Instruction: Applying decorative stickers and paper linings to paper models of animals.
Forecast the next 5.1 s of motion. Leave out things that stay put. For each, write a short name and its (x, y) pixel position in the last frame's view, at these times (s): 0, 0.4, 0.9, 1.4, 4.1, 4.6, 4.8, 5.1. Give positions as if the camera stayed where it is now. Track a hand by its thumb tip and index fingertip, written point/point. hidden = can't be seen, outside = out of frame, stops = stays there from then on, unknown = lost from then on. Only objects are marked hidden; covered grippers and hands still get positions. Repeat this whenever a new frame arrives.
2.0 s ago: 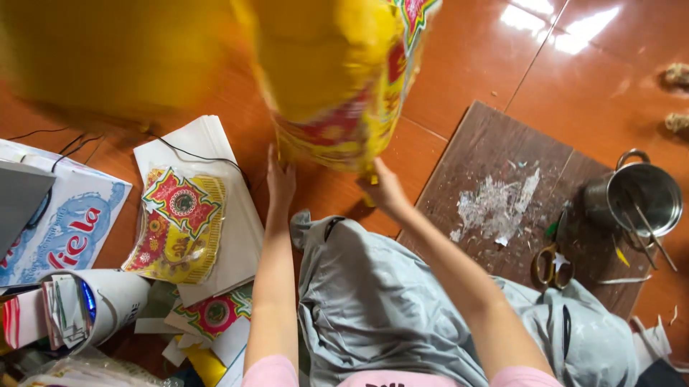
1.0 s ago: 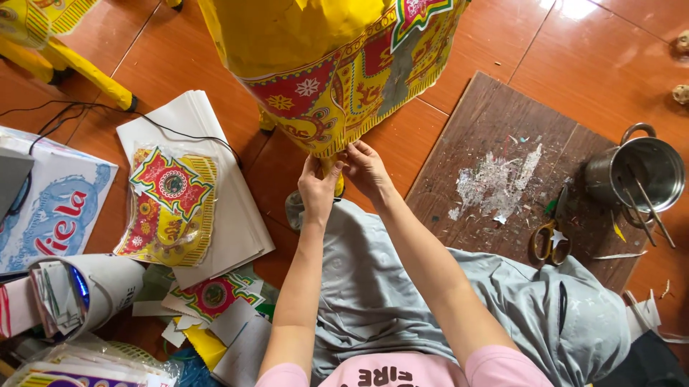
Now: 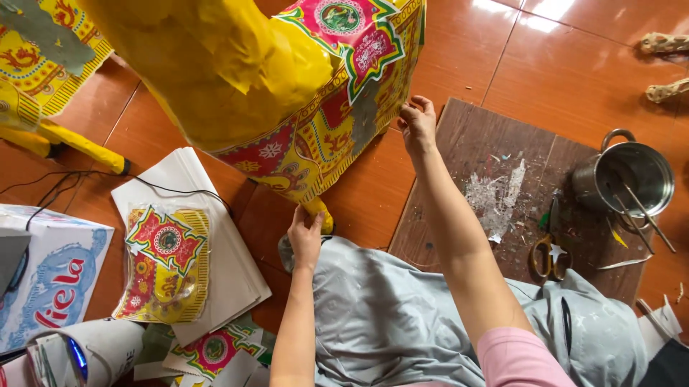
yellow decorated paper horse: (307, 91) (302, 91) (314, 91) (329, 63) hidden hidden hidden hidden
plastic packet of yellow and red stickers: (165, 261) (165, 261) (165, 261) (165, 261) (139, 270) (133, 278) (96, 314) outside
left hand: (322, 210)/(311, 200) (313, 228)/(297, 213) (291, 241)/(288, 242) (288, 233)/(287, 243) (188, 290)/(173, 290) (161, 282)/(146, 273) (124, 289)/(127, 289) outside
right hand: (403, 105)/(415, 95) (377, 165)/(376, 157) (303, 229)/(305, 204) (305, 198)/(308, 188) unknown

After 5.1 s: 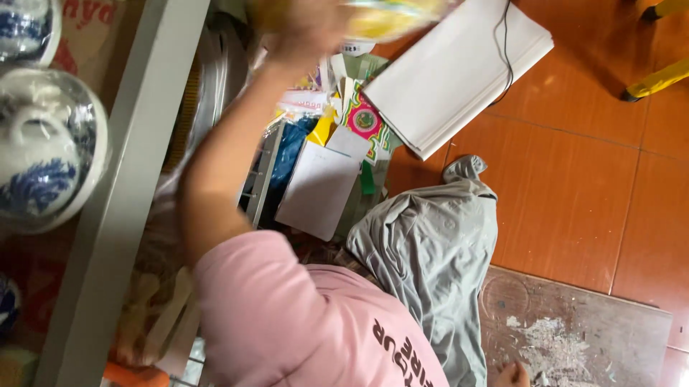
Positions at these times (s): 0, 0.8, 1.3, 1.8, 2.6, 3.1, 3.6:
plastic packet of yellow and red stickers: (371, 18) (176, 41) (208, 47) (208, 47) hidden hidden hidden
folded stack of white paper: (458, 75) (458, 75) (455, 82) (453, 88) (601, 167) (626, 268) (583, 263)
left hand: (325, 39)/(328, 32) (294, 65)/(282, 41) (390, 92)/(386, 71) (396, 102)/(392, 97) (632, 109)/(638, 101) (563, 239)/(565, 240) (529, 246)/(534, 236)
right hand: (514, 365)/(516, 360) (488, 342)/(493, 339) outside (479, 382)/(488, 378) (484, 379)/(487, 367) (480, 369)/(485, 367) (486, 371)/(488, 371)

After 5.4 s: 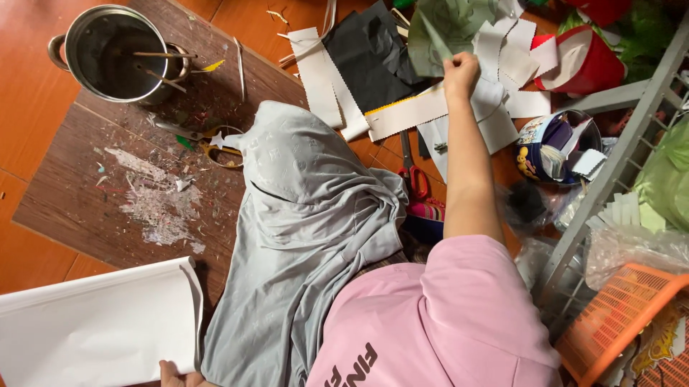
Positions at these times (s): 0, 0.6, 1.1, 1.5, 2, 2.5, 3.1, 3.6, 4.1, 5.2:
folded stack of white paper: (102, 322) (71, 361) (62, 344) (59, 351) (60, 353) (60, 346) (58, 336) (62, 339) (52, 321) (49, 297)
green printed paper piece: (452, 27) (355, 4) (131, 201) (113, 239) (110, 221) stops
torn green paper scraps: hidden hidden (134, 199) (119, 241) (131, 224) (108, 238) (70, 233) outside outside hidden
left hand: (171, 378)/(179, 368) (142, 386)/(144, 372) outside/(137, 377) (147, 386)/(141, 374) (143, 386)/(138, 375) outside/(135, 376) (136, 379)/(134, 368) (133, 379)/(134, 371) (136, 348)/(131, 337) (163, 283)/(131, 315)
right hand: (442, 60)/(451, 62) (355, 7)/outside (193, 225)/(184, 230) (193, 258)/(179, 265) (131, 211)/(126, 199) (104, 216)/(113, 210) (79, 223)/(80, 212) outside outside (114, 214)/(109, 208)

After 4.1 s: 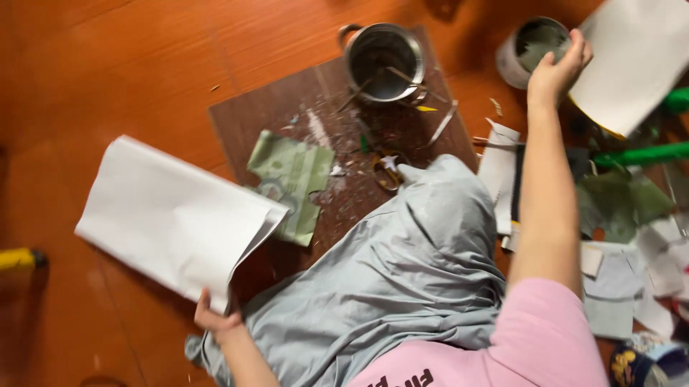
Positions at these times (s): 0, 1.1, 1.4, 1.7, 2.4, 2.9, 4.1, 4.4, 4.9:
folded stack of white paper: (174, 220) (185, 200) (182, 213) (163, 273) (161, 299) (172, 309) (170, 320) (183, 311) (182, 315)
left hand: (204, 290)/(205, 275) (254, 251)/(214, 255) (260, 255)/(219, 255) (164, 336)/(167, 315) (183, 367)/(182, 349) (177, 370)/(175, 354) (167, 380)/(170, 357) outside/(171, 362) outside/(166, 360)
right hand: (550, 57)/(574, 28) (273, 178)/(274, 172) (241, 191)/(246, 190) (223, 346)/(227, 344) (231, 364)/(240, 358) (221, 366)/(226, 365) outside (220, 384)/(225, 373) outside

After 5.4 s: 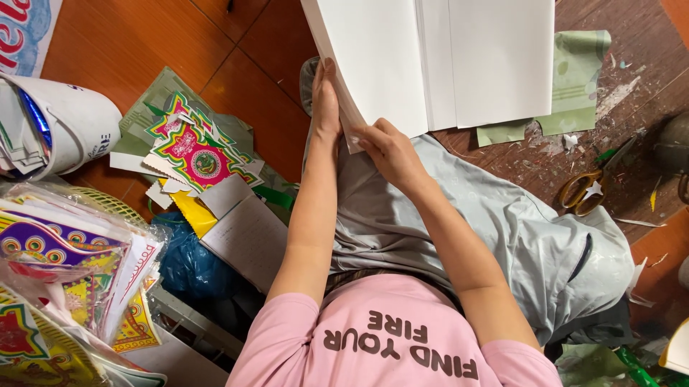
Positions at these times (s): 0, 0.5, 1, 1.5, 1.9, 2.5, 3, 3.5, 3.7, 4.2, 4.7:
folded stack of white paper: (433, 65) (436, 53) (445, 35) (452, 19) outside outside (444, 19) (459, 58) (455, 34) outside (462, 23)
large creased white paper sheet: hidden hidden hidden hidden hidden hidden outside outside outside outside (112, 67)
left hand: (327, 59)/(334, 46) (321, 61)/(338, 52) (336, 70)/(340, 56) (332, 68)/(303, 44) (442, 67)/(430, 58) (410, 64)/(402, 60) (462, 14)/(453, 16) (382, 4)/outside (390, 18)/(372, 10) (210, 50)/outside (58, 166)/outside
right hand: (360, 142)/(355, 130) (362, 139)/(375, 141) (503, 101)/(508, 111) (484, 126)/(486, 121) (465, 131)/(464, 126) (481, 122)/(482, 116) (479, 131)/(479, 118) (505, 124)/(518, 105) (491, 125)/(504, 101) (468, 125)/(462, 137) (348, 152)/(356, 106)

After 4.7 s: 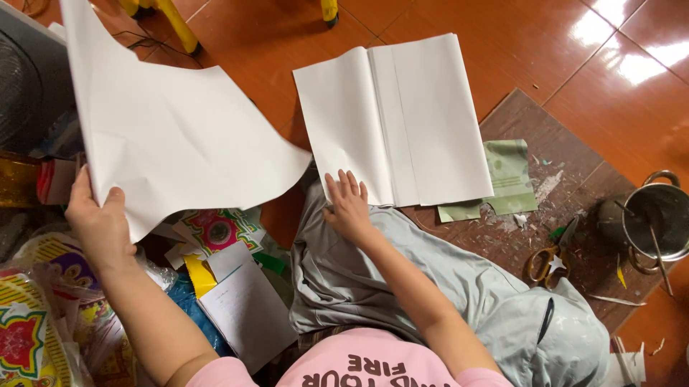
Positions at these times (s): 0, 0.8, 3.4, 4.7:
folded stack of white paper: (393, 124) (410, 113) outside hidden
large creased white paper sheet: (172, 134) (193, 138) (498, 59) (453, 109)
left hand: (119, 186)/(96, 158) (179, 168)/(159, 144) (335, 210)/(341, 187) (390, 190)/(388, 185)
right hand: (323, 212)/(327, 175) (462, 166)/(473, 157) outside (565, 65)/(563, 43)

